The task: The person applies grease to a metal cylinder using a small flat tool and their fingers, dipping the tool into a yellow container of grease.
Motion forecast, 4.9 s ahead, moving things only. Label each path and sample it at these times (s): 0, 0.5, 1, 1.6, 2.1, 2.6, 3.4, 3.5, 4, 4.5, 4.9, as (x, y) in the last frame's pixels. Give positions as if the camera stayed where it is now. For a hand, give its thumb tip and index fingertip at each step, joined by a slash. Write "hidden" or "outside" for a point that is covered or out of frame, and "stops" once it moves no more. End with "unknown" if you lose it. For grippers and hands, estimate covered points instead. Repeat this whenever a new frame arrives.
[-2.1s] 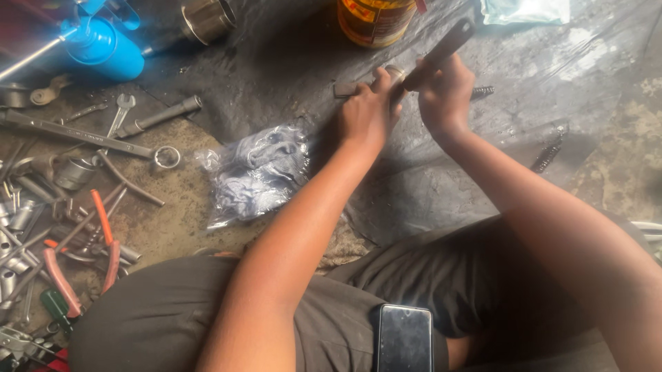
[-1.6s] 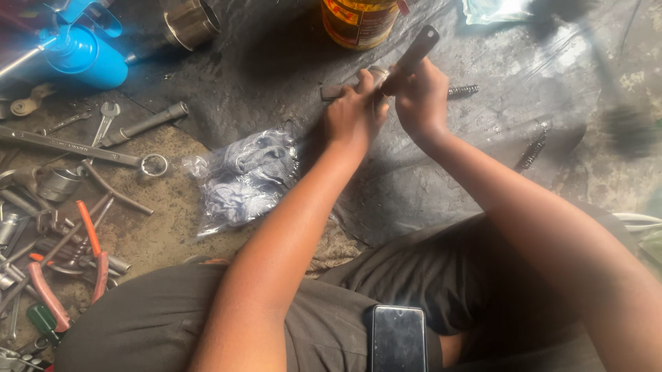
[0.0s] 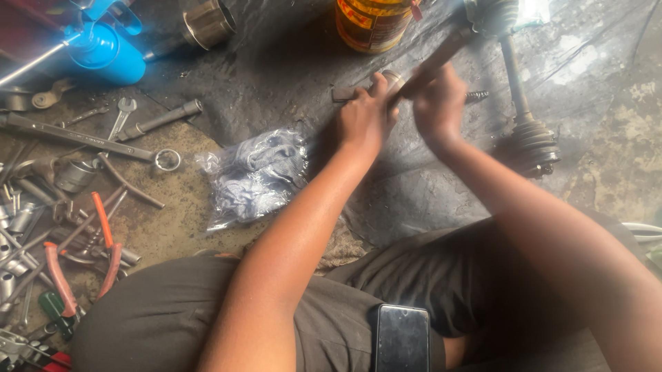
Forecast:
hollow metal cylinder: (390, 87) (389, 87) (391, 87) (384, 89) (361, 82) (354, 68) (357, 103) (360, 104) (359, 99) (357, 97) (363, 98)
long flat metal file: (434, 62) (417, 65) (433, 61) (469, 41) (459, 61) (409, 104) (402, 114) (401, 114) (407, 98) (414, 104) (414, 104)
left hand: (393, 109)/(374, 72) (391, 109)/(372, 73) (389, 111)/(373, 72) (390, 114)/(365, 75) (363, 96)/(341, 58) (360, 81)/(341, 39) (360, 124)/(340, 97) (363, 130)/(345, 95) (351, 125)/(337, 114) (353, 118)/(335, 103) (356, 119)/(336, 103)
right hand: (412, 85)/(414, 77) (411, 85)/(409, 75) (421, 83)/(415, 70) (448, 46)/(451, 49) (439, 65)/(441, 66) (404, 118)/(414, 113) (397, 129)/(417, 111) (398, 128)/(417, 117) (405, 99)/(399, 78) (371, 143)/(378, 93) (369, 154)/(367, 116)

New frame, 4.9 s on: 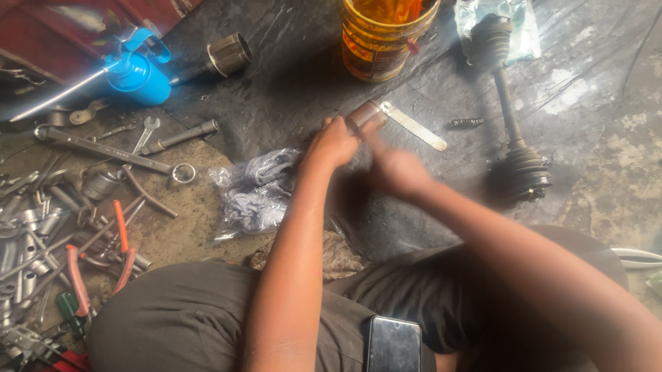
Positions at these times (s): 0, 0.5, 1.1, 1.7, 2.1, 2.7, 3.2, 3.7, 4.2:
long flat metal file: (414, 126) (408, 120) (407, 121) (414, 84) (418, 85) (415, 84) (446, 62) (421, 83) (441, 63)
left hand: (358, 137)/(340, 122) (357, 147)/(343, 124) (372, 142)/(362, 107) (379, 140)/(361, 102) (378, 140)/(359, 102) (381, 134)/(364, 108) (380, 141)/(359, 103) stops
right hand: (369, 170)/(368, 135) (413, 139)/(426, 125) (417, 130)/(431, 128) (400, 98)/(401, 87) (403, 102)/(400, 93) (401, 99)/(401, 92) (414, 92)/(413, 79) (404, 105)/(403, 94) (413, 78)/(418, 74)

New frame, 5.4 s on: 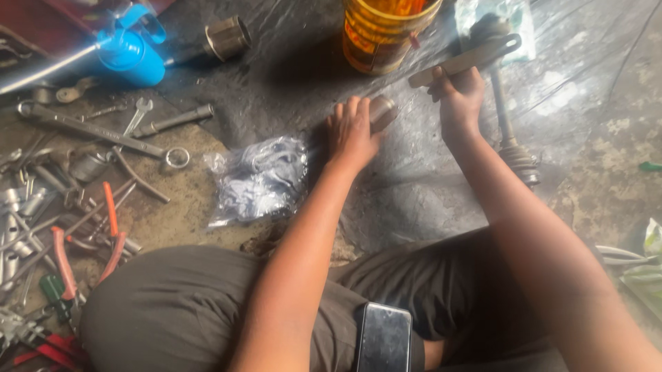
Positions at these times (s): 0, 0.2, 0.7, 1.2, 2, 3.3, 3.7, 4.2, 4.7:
long flat metal file: (464, 61) (425, 78) (428, 85) (442, 66) (412, 86) (492, 58) (478, 58) (455, 63) (447, 71)
left hand: (383, 137)/(368, 101) (386, 134)/(370, 97) (383, 134)/(376, 94) (386, 137)/(373, 98) (385, 136)/(373, 99) (376, 107)/(361, 95) (329, 98)/(324, 103) (382, 128)/(371, 103) (384, 111)/(372, 90)
right hand: (435, 88)/(435, 74) (410, 97)/(410, 86) (407, 95)/(410, 92) (422, 82)/(423, 78) (406, 102)/(403, 89) (464, 61)/(461, 59) (452, 69)/(462, 55) (431, 79)/(443, 65) (437, 72)/(430, 73)

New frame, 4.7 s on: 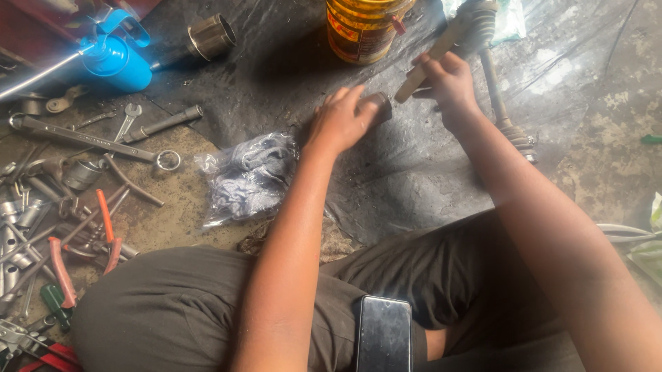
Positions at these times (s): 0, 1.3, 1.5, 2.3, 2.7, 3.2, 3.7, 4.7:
hollow metal cylinder: (375, 110) (379, 109) (375, 112) (389, 113) (377, 113) (376, 112) (378, 119) (375, 120)
long flat metal file: (434, 57) (405, 83) (404, 65) (467, 32) (413, 82) (425, 119) stops
yellow grease bucket: (366, 28) (366, 28) (366, 28) (366, 28) (366, 28) (366, 28) (366, 28) outside
left hand: (374, 103)/(361, 82) (375, 135)/(370, 91) (373, 138)/(364, 96) (381, 138)/(377, 96) (360, 131)/(370, 95) (362, 127)/(371, 93) (356, 133)/(375, 100) (364, 128)/(371, 102)
right hand: (424, 58)/(418, 60) (405, 92)/(399, 84) (409, 82)/(402, 71) (450, 34)/(450, 27) (407, 88)/(408, 89) (408, 100)/(407, 94) (435, 115)/(443, 112) outside

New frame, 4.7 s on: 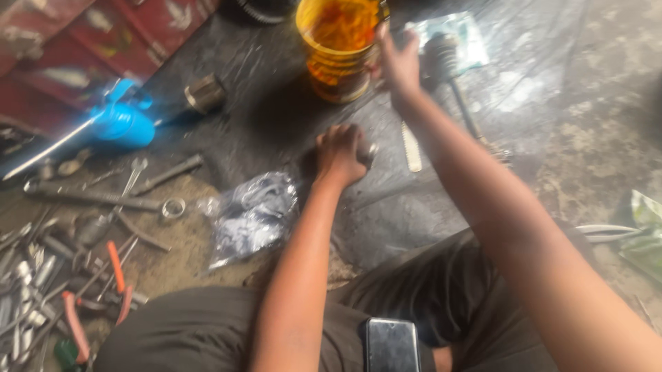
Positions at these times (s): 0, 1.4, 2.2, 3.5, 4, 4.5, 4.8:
hollow metal cylinder: (365, 152) (337, 149) (338, 160) (343, 161) (344, 162) (348, 168) (349, 163)
yellow grease bucket: (340, 44) (402, 80) stops
left hand: (358, 159)/(361, 135) (322, 158)/(323, 124) (329, 159)/(334, 138) (328, 164)/(336, 141) (342, 160)/(339, 145) (340, 171)/(338, 142) (335, 172)/(336, 133)
right hand: (380, 33)/(405, 33) (451, 85)/(500, 55) (364, 159)/(338, 158) (363, 184)/(348, 161) (357, 190)/(343, 165) (351, 180)/(352, 188) (362, 173)/(362, 180)

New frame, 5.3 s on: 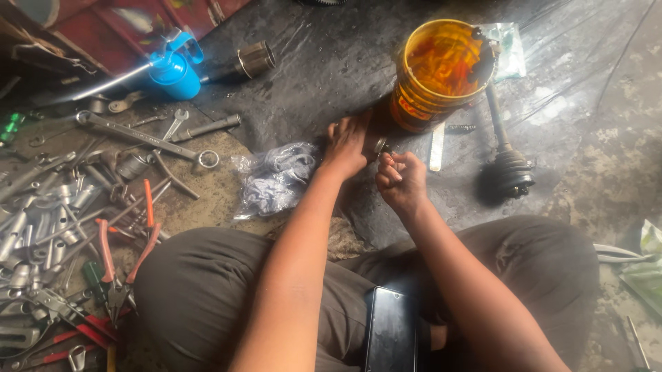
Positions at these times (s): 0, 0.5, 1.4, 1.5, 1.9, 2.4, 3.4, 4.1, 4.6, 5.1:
right hand: (396, 155)/(393, 159) (400, 140)/(406, 123) (460, 114)/(470, 57) (470, 109)/(477, 58) (459, 112)/(475, 53) (471, 110)/(484, 63) (477, 95)/(489, 62) (479, 112)/(455, 63) (524, 86)/(492, 80) (462, 94)/(471, 72)

